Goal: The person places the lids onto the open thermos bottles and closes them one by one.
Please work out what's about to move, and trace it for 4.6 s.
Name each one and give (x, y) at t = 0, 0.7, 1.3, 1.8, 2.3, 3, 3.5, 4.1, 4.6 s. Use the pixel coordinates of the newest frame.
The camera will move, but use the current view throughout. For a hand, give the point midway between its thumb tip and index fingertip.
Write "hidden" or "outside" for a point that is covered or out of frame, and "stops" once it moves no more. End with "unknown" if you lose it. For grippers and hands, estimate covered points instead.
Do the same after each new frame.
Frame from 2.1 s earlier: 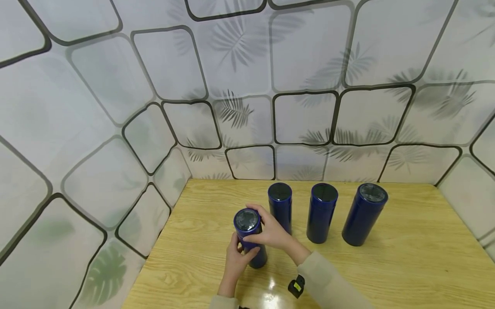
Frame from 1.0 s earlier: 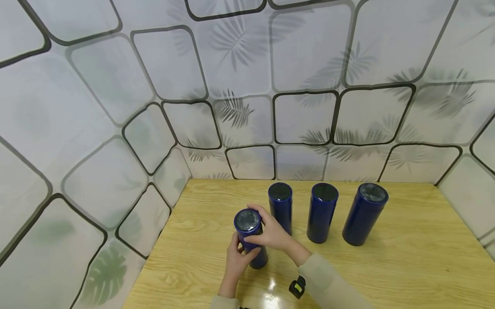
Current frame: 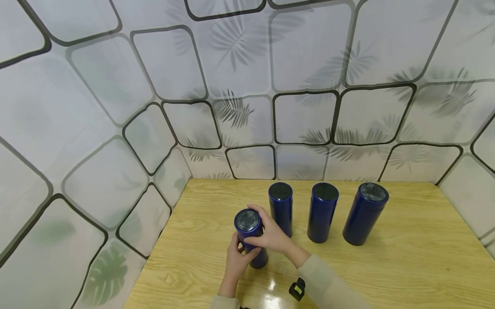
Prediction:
blue thermos bottle: (255, 251) (255, 251) (256, 251) (256, 251) (257, 251) (256, 252) (256, 252) (255, 244) (248, 226)
blue thermos lid with shiny top: (248, 222) (248, 223) (248, 224) (249, 223) (249, 223) (249, 224) (249, 224) (248, 220) (241, 202)
left hand: (253, 238) (253, 237) (253, 238) (254, 238) (255, 239) (255, 240) (256, 240) (254, 236) (247, 218)
right hand: (246, 221) (245, 222) (244, 222) (246, 222) (248, 224) (246, 224) (247, 224) (256, 228) (279, 240)

